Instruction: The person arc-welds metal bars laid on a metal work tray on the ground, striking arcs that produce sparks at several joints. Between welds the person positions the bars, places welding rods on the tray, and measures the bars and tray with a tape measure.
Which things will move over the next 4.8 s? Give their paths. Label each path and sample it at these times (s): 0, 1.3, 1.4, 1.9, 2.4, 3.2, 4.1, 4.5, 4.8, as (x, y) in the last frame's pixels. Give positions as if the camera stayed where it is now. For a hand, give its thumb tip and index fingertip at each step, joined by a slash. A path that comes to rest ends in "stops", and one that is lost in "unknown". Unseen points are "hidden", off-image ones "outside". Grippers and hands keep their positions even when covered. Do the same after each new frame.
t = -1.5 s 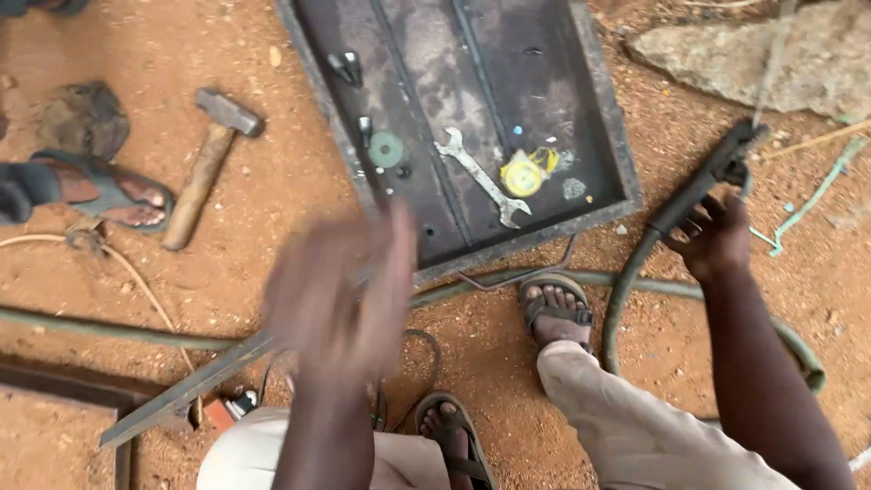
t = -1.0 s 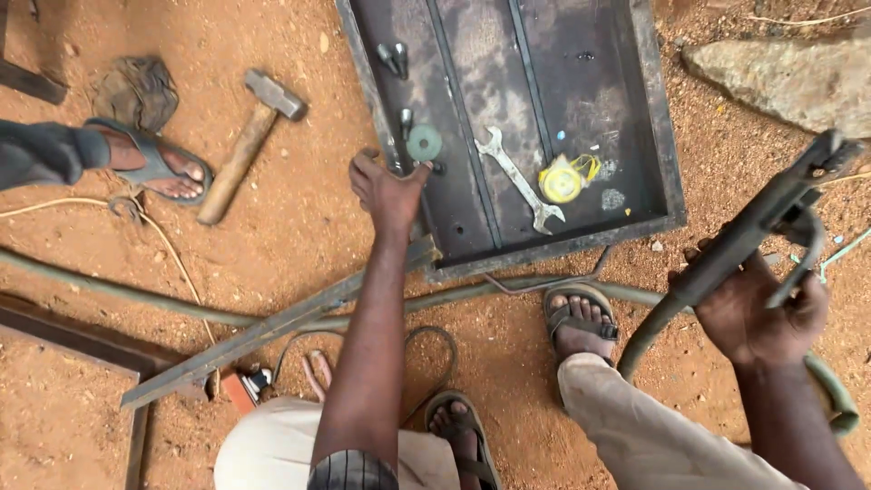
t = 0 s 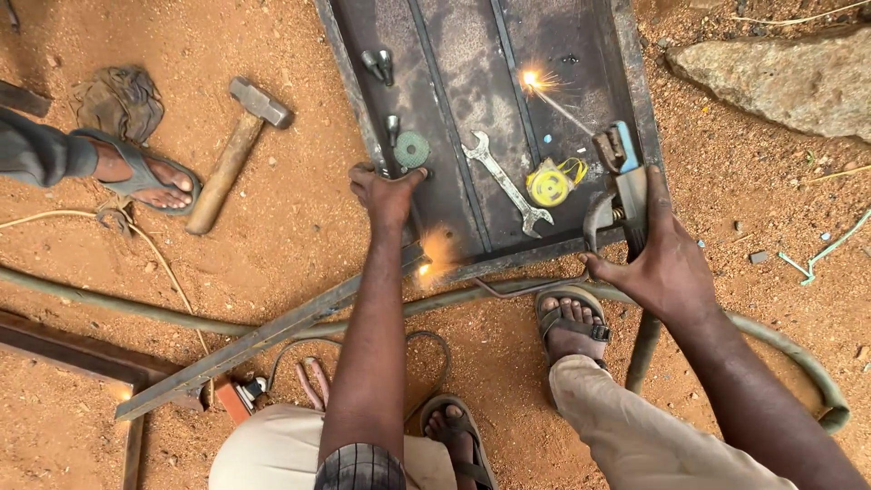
welding electrode holder with rod: (626, 191) (578, 226) (560, 245) (491, 315) (491, 327) (485, 336) (489, 332) stops
left hand: (424, 172)/(369, 164) (407, 171)/(361, 164) (379, 168)/(345, 163) (315, 298)/(331, 289) (317, 292)/(325, 286) (318, 288)/(321, 284) (313, 290)/(323, 277) stops
right hand: (590, 265)/(665, 164) (550, 303)/(599, 193) (547, 323)/(581, 205) (523, 384)/(487, 282) (532, 399)/(494, 300) (526, 398)/(481, 308) (528, 394)/(484, 299) stops

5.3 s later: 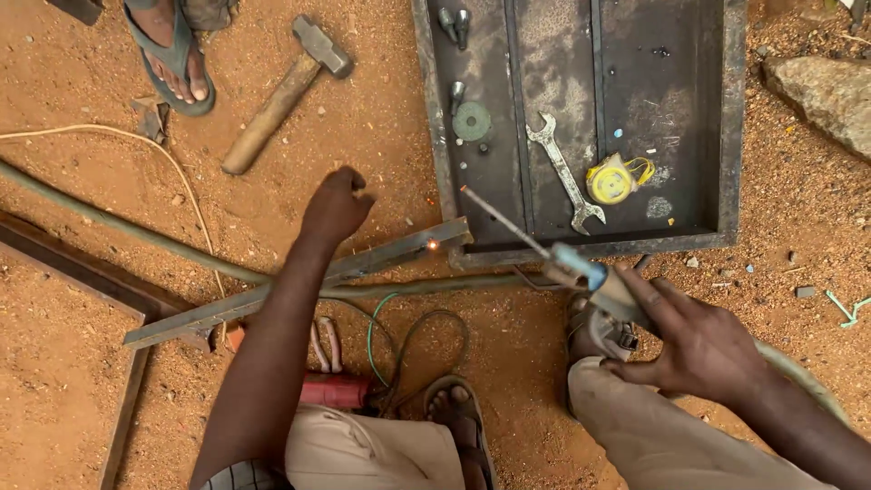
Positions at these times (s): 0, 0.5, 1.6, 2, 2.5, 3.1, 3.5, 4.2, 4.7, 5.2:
welding electrode holder with rod: (602, 287) (641, 260) (620, 243) (620, 240) (626, 236) (627, 234) (627, 231) (628, 232) (648, 234) (654, 233)
left hand: (372, 201)/(358, 186) (482, 154)/(422, 129) (485, 152)/(404, 129) (483, 153)/(407, 132) (485, 153)/(422, 133) (479, 152)/(399, 134) (484, 155)/(412, 135) (487, 154)/(421, 134) (489, 153)/(421, 134) (482, 143)/(420, 125)
right hand: (609, 378)/(611, 258) (609, 328)/(664, 235) (583, 309)/(636, 221) (587, 307)/(638, 219) (588, 308)/(643, 217) (597, 300)/(642, 218) (603, 295)/(643, 219) (601, 295)/(643, 221) (615, 297)/(664, 220) (615, 298)/(669, 220)

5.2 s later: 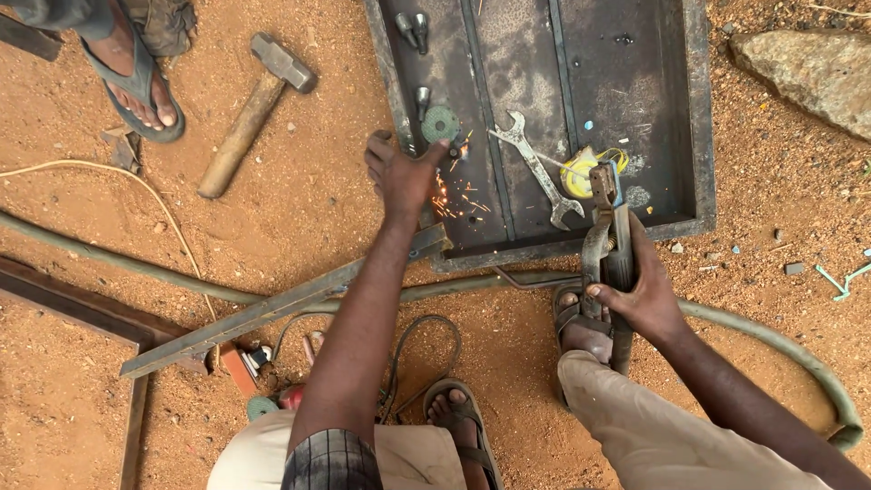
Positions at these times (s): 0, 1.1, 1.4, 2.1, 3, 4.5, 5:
welding electrode holder with rod: (615, 225) (570, 252) (471, 294) (467, 266) (465, 270) (470, 267) (475, 269)
left hand: (444, 146)/(382, 133) (373, 164)/(345, 137) (330, 251)/(293, 199) (308, 259)/(273, 210) stops
right hand: (582, 291)/(629, 211) (588, 320)/(580, 244) (495, 338)/(484, 280) (488, 311)/(492, 270) (486, 314)/(485, 259) (491, 309)/(492, 252) (502, 311)/(499, 262)

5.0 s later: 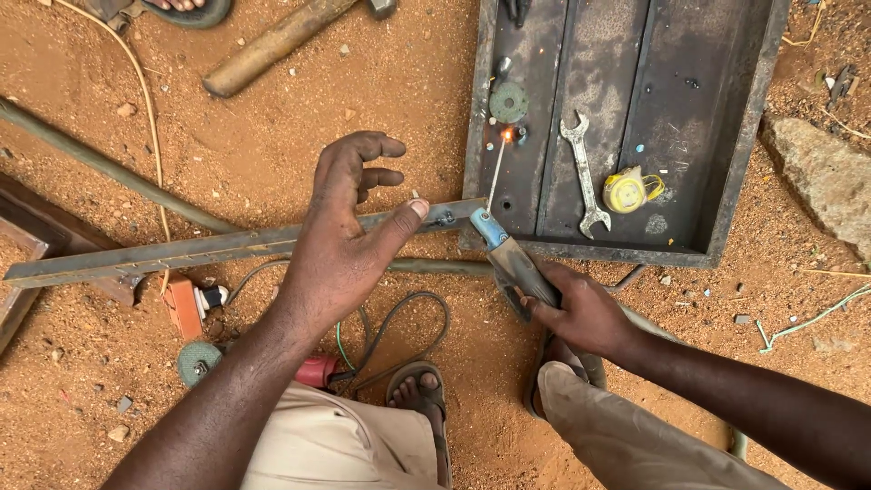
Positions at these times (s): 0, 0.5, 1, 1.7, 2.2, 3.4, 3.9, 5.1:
welding electrode holder with rod: (510, 261) (518, 256) (519, 257) (525, 257) (524, 255) (618, 281) (687, 249) (585, 246)
small green grinding disc: (509, 102) (509, 102) (509, 102) (509, 102) (509, 102) (509, 102) (513, 103) (499, 72)
left hand: (419, 206)/(395, 143) (420, 207)/(397, 145) (422, 207)/(397, 142) (416, 209)/(394, 147) (411, 210)/(389, 145) (411, 207)/(394, 153) (485, 117)/(510, 103) (361, 113)/(364, 76)
right hand: (534, 309)/(535, 261) (537, 304)/(535, 248) (544, 309)/(541, 258) (548, 302)/(542, 247) (548, 304)/(545, 248) (632, 335)/(631, 275) (680, 295)/(701, 245) (613, 274)/(604, 227)

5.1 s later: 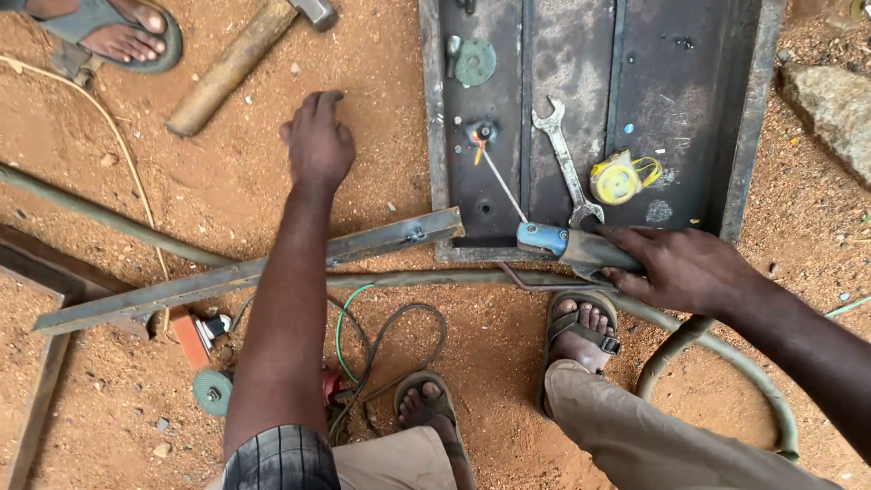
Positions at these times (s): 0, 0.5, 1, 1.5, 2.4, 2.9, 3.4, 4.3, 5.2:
welding electrode holder with rod: (578, 249) (571, 243) (572, 242) (568, 247) (571, 255) (565, 246) (567, 244) (751, 155) (658, 68)
left hand: (339, 130)/(336, 92) (326, 153)/(329, 118) (320, 160)/(331, 125) (318, 158)/(331, 124) (319, 156)/(330, 125) (316, 159)/(329, 127) (318, 161)/(329, 127) (323, 162)/(329, 125) (355, 190)/(328, 123)
right hand: (609, 280)/(601, 226) (605, 276)/(591, 220) (610, 277)/(598, 221) (602, 279)/(594, 229) (600, 285)/(590, 230) (599, 279)/(589, 226) (600, 279)/(588, 224) (760, 198)/(749, 185) (672, 143)/(665, 49)

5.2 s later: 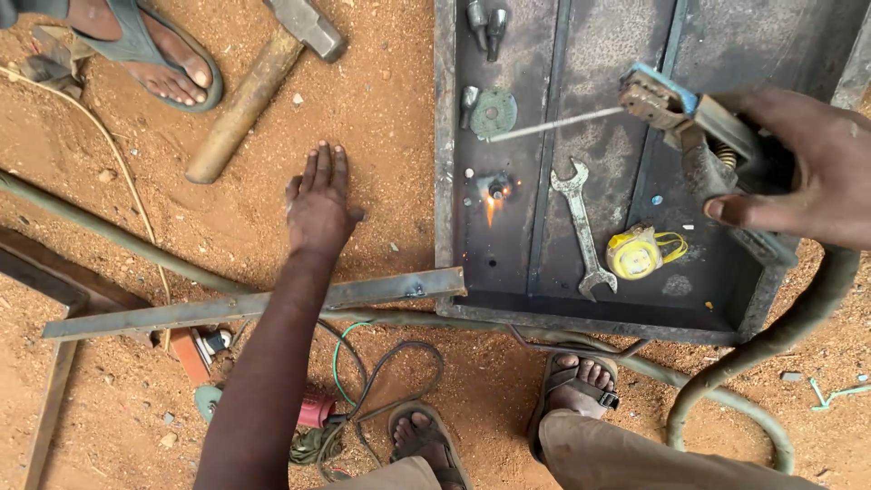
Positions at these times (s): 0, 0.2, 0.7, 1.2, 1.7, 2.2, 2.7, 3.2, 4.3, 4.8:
welding electrode holder with rod: (708, 133) (700, 140) (674, 141) (656, 129) (649, 133) (651, 129) (649, 133) (652, 144) (657, 163) (649, 159)
left hand: (365, 217)/(338, 147) (367, 217)/(340, 148) (366, 220)/(342, 152) (365, 223)/(342, 157) (366, 226)/(344, 160) (361, 225)/(345, 160) (363, 229)/(344, 165) stops
right hand: (712, 222)/(718, 111) (711, 211)/(715, 120) (697, 212)/(703, 145) (679, 193)/(677, 116) (676, 193)/(676, 123) (674, 194)/(662, 122) (676, 192)/(644, 134) (667, 210)/(658, 125) (671, 230)/(684, 155) (660, 226)/(655, 140)

